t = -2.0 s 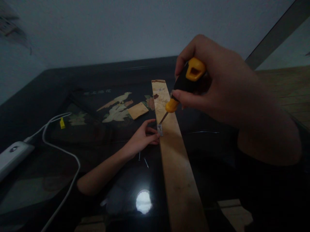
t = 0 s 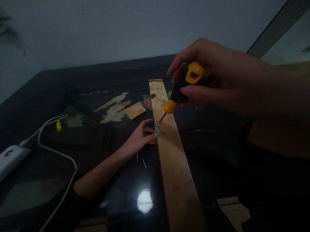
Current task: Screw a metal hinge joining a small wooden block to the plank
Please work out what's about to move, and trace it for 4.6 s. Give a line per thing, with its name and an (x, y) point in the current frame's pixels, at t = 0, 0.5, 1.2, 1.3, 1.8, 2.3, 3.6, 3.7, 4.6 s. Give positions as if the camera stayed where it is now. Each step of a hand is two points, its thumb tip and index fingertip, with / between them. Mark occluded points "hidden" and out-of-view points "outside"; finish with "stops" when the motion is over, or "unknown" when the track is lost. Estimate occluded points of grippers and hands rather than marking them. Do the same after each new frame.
yellow and black screwdriver: (179, 93) (175, 91) (174, 90) (173, 91) (172, 91) (172, 90) (196, 114) stops
left hand: (160, 135)/(153, 121) (161, 134)/(154, 121) (156, 129)/(152, 119) (157, 127)/(152, 117) (158, 126)/(152, 115) (159, 125)/(153, 115) (147, 126)/(147, 118) (146, 127)/(148, 120) (147, 128)/(152, 126)
right hand: (179, 90)/(168, 75) (175, 84)/(161, 65) (166, 74)/(161, 70) (160, 69)/(163, 73) (159, 84)/(163, 73) (155, 89)/(165, 71) (206, 116)/(201, 111) (204, 117)/(199, 113) (196, 121)/(190, 118)

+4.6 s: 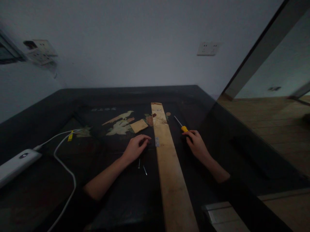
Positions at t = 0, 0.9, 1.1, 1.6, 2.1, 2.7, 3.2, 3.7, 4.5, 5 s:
small wooden block: (139, 126) (139, 126) (139, 126) (139, 126) (139, 126) (139, 126) (141, 125) (145, 135) (146, 144) (147, 145)
left hand: (148, 141)/(151, 140) (154, 139)/(154, 137) (154, 139)/(154, 139) (153, 138)/(153, 139) (151, 135)/(151, 136) (148, 132)/(149, 130) (144, 130)/(138, 120) (147, 141)/(145, 129) (147, 151)/(149, 137) (148, 154)/(150, 138)
right hand: (187, 138)/(182, 135) (161, 138)/(159, 134) (152, 138)/(152, 134) (155, 146)/(154, 136) (155, 148)/(155, 138) (155, 147)/(155, 139) stops

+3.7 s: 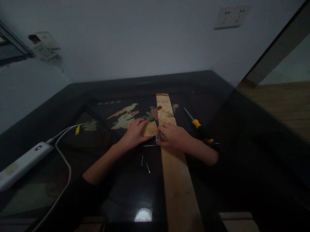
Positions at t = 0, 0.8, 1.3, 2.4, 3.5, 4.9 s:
small wooden block: (149, 130) (150, 140) stops
silver screw: (148, 168) (148, 168) (148, 168) (148, 168) (136, 168) (157, 133)
left hand: (151, 136)/(150, 123) (151, 148)/(153, 132) (151, 150)/(154, 134) (150, 149)/(157, 136) stops
right hand: (159, 143)/(159, 134) (159, 143)/(159, 134) (160, 142)/(160, 134) (149, 160)/(149, 156) (137, 173)/(136, 168) (158, 130)/(156, 131)

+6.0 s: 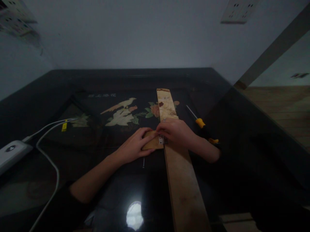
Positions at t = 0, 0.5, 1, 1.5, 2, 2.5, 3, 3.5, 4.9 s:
yellow and black screwdriver: (202, 126) (202, 126) (202, 126) (204, 126) (211, 117) (200, 60) (170, 87) (166, 92) (157, 93)
right hand: (160, 131)/(157, 132) (159, 132)/(158, 132) (167, 129)/(164, 124) (201, 133)/(203, 121) (212, 123)/(212, 111) (205, 30)/(201, 34) (164, 71)/(167, 69) (158, 80)/(161, 75) (150, 89)/(136, 71)

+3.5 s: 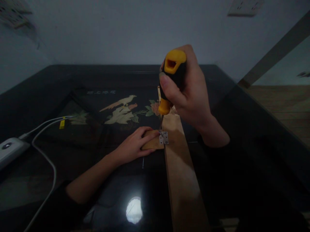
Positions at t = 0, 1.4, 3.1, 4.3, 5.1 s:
yellow and black screwdriver: (169, 90) (161, 90) hidden (152, 104) (159, 105)
right hand: (160, 75)/(163, 70) (150, 86)/(135, 65) unknown

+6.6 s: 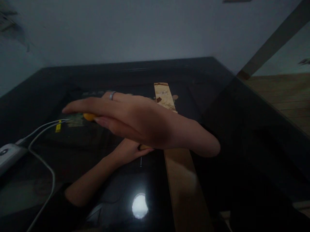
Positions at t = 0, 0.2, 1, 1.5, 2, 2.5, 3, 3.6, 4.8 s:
yellow and black screwdriver: (121, 110) (117, 112) (107, 119) (114, 117) (114, 113) (114, 112) (111, 109) (216, 108) (213, 129)
small wooden block: (147, 147) (146, 147) (151, 142) stops
left hand: (152, 149)/(153, 139) (152, 149)/(152, 138) (151, 150)/(155, 133) (152, 149)/(156, 132) (151, 148)/(155, 133) (151, 148)/(156, 133) (150, 147)/(156, 133) (150, 148)/(157, 132) (153, 141)/(156, 136)

